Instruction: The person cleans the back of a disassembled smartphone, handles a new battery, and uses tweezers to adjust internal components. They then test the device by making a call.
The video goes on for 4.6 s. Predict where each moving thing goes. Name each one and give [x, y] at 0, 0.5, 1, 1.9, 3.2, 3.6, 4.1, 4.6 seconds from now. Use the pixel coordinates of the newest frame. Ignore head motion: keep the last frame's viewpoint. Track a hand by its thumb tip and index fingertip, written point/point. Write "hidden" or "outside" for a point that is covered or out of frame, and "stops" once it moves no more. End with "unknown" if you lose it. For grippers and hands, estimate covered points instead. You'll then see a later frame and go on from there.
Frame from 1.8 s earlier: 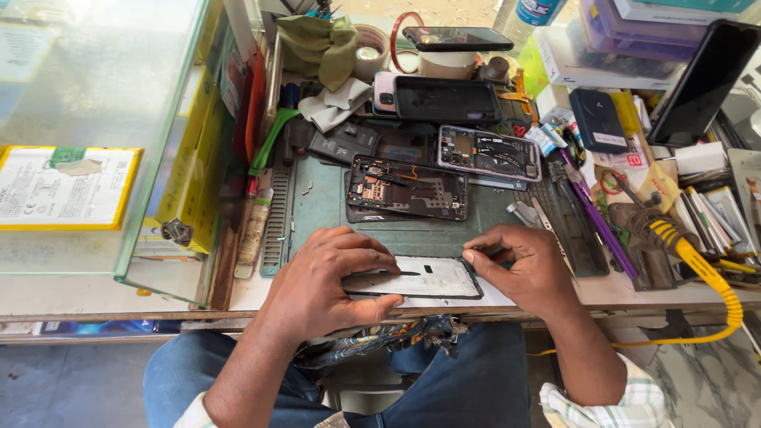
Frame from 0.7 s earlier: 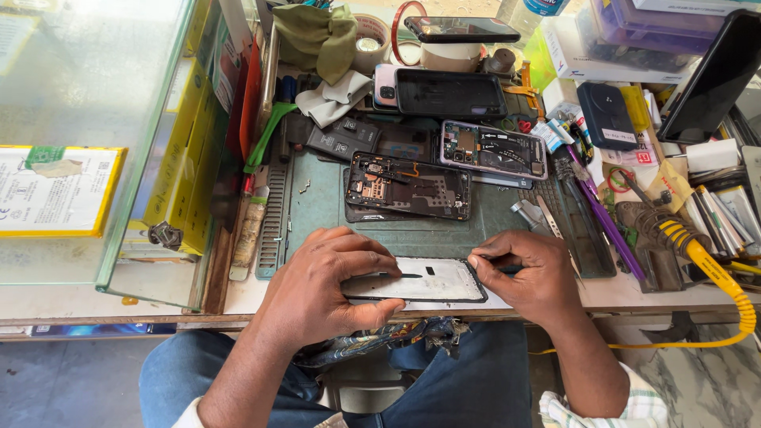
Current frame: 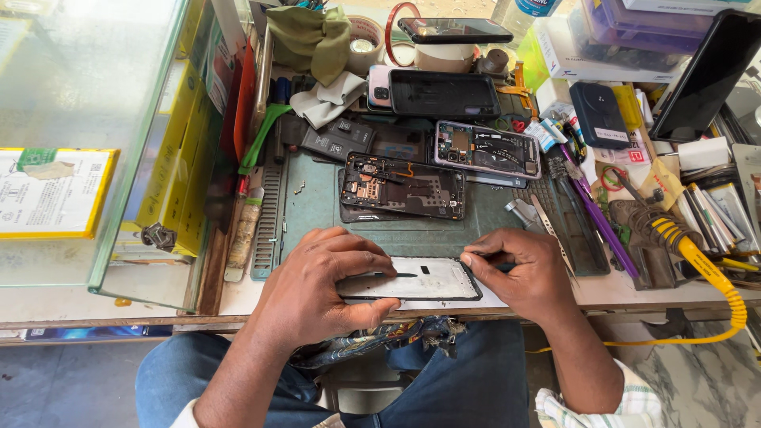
small thin scraper blade: [464, 258] [465, 258] [462, 255] [463, 256] [476, 253] [468, 258] [464, 252] [473, 237]
left hand: [396, 309]/[387, 269] [396, 311]/[387, 270] [394, 310]/[389, 271] [394, 310]/[386, 272] [388, 316]/[384, 276] [390, 313]/[387, 275] [392, 312]/[386, 273] [414, 316]/[386, 258]
right hand: [468, 258]/[474, 256] [469, 257]/[475, 256] [465, 254]/[468, 253] [463, 255]/[467, 252] [486, 248]/[488, 243] [475, 259]/[471, 252] [468, 252]/[466, 244] [472, 241]/[467, 237]

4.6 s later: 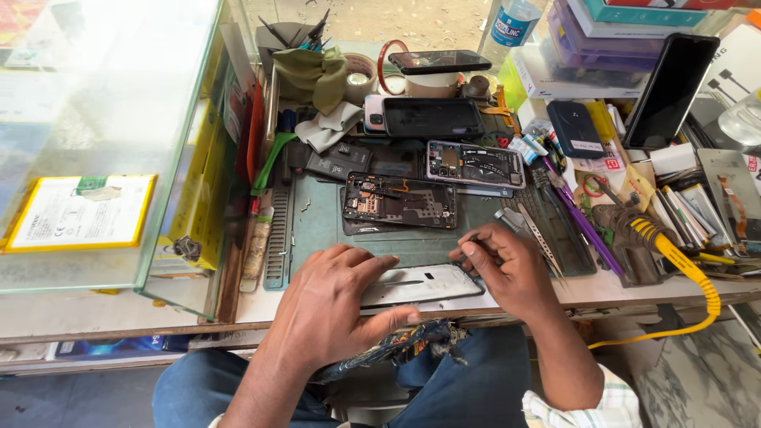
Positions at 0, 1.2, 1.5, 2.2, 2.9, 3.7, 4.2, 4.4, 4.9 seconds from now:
silver phone midframe with black rim: [411, 284] [418, 299] [419, 298] [419, 300] [420, 301] [375, 254] [434, 234] [399, 232] [369, 218]
left hand: [414, 315]/[387, 264] [456, 359]/[357, 230] [460, 354]/[345, 228] [464, 344]/[354, 232] [466, 352]/[352, 232] [389, 269]/[353, 193] [435, 295]/[466, 191] [367, 237]/[429, 170] [310, 189]/[384, 157]
right hand: [467, 247]/[463, 244] [467, 257]/[467, 245] [471, 253]/[471, 244] [468, 256]/[467, 245] [475, 256]/[475, 247] [492, 248]/[490, 239] [490, 251]/[486, 241] [487, 252]/[484, 243] [465, 261]/[462, 250]

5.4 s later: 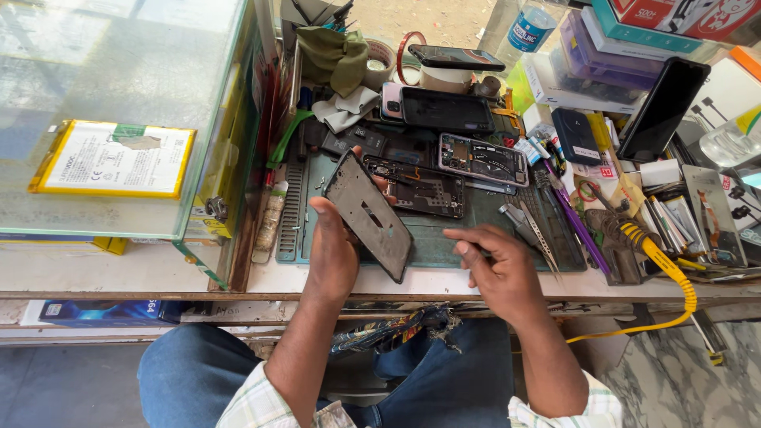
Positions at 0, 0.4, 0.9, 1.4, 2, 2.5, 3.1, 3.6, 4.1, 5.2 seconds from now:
small thin scraper blade: hidden [436, 239] [419, 238] stops
left hand: [313, 205]/[355, 152] [347, 222]/[361, 155] [357, 226]/[368, 159] [361, 230]/[370, 162] [364, 235]/[371, 162] stops
right hand: [458, 248]/[448, 233] [440, 244]/[439, 234] [425, 240]/[425, 234] [420, 245]/[423, 236] stops

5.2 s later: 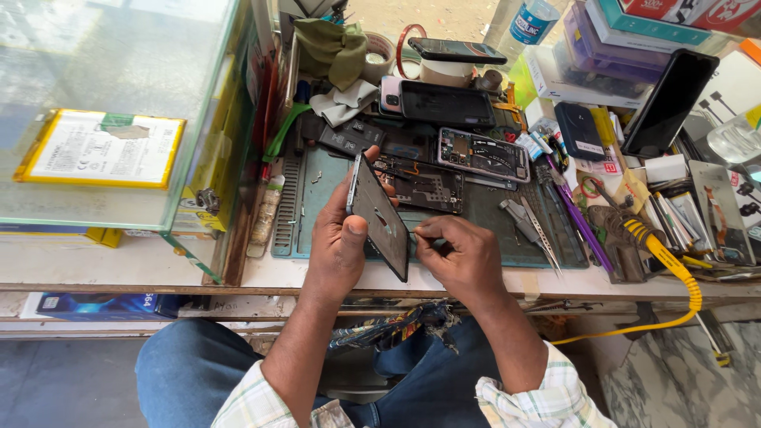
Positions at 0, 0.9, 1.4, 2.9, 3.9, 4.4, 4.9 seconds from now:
silver phone midframe with black rim: [379, 216] [378, 218] [377, 218] [378, 219] [371, 216] [376, 262] [404, 301]
small thin scraper blade: [414, 233] [412, 231] [410, 228] [410, 230] [435, 220] [462, 211] [472, 264]
left hand: [355, 231]/[369, 155] [354, 229]/[367, 154] [354, 227]/[366, 155] [354, 230]/[367, 156] [333, 215]/[326, 151] [292, 265]/[327, 218] [311, 289]/[362, 236]
right hand: [419, 240]/[421, 228] [419, 239]/[420, 227] [419, 237]/[419, 226] [417, 240]/[419, 229] [436, 226]/[442, 224] [469, 217]/[464, 209] [477, 267]/[466, 250]

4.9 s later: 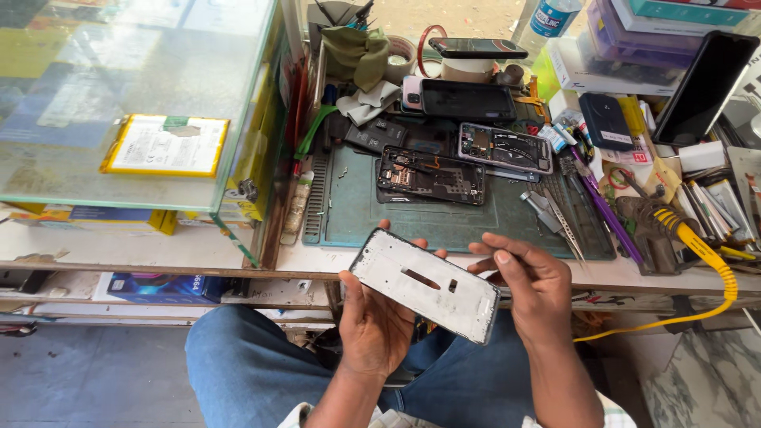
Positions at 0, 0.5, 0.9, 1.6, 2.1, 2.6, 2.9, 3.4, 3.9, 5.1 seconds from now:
silver phone midframe with black rim: [424, 284] [429, 322] [418, 356] [417, 368] [425, 380] stops
small thin scraper blade: [493, 252] [515, 279] [520, 280] [501, 298] [408, 371] [403, 371] stops
left hand: [338, 270]/[385, 224] [336, 284]/[407, 249] [335, 292]/[425, 278] [366, 288]/[448, 282] [392, 289]/[462, 305] stops
right hand: [498, 255]/[487, 238] [519, 280]/[503, 264] [525, 287]/[519, 267] [508, 306]/[497, 285] [422, 380]/[419, 367] [411, 382]/[414, 368] stops

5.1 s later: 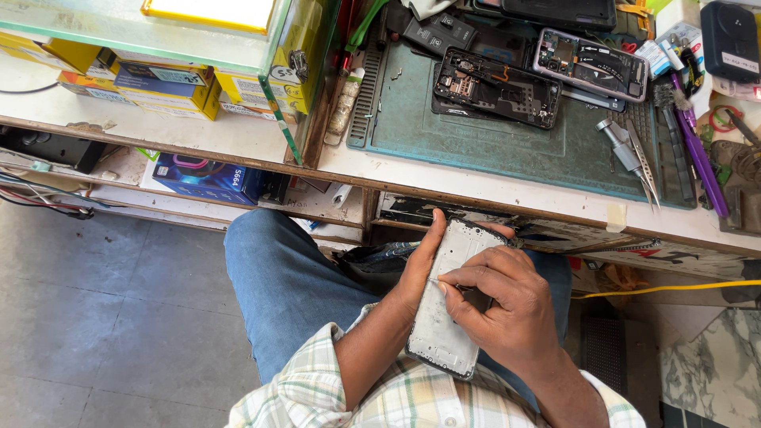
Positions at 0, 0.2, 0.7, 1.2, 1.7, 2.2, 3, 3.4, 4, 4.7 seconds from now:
silver phone midframe with black rim: [458, 297] [457, 297] [458, 297] [456, 296] [457, 295] [455, 294] [455, 286] [456, 287] [447, 289] [462, 188]
small thin scraper blade: [434, 281] [433, 284] [434, 282] [430, 297] [429, 297] [426, 293] [413, 333] [419, 331] hidden hidden
left hand: [433, 206]/[505, 230] [432, 208]/[504, 231] [431, 206]/[503, 230] [433, 205]/[504, 229] [434, 205]/[504, 230] [434, 204]/[502, 230] [430, 205]/[503, 230] [431, 205]/[502, 230] [421, 195]/[488, 226] [388, 163]/[410, 117]
right hand: [445, 293]/[448, 284] [444, 295]/[447, 286] [445, 296]/[447, 286] [444, 306]/[445, 296] [442, 306]/[442, 296] [440, 304]/[441, 296] [425, 338]/[426, 332] [429, 338]/[430, 329] [450, 323]/[456, 317] [573, 188]/[573, 147]

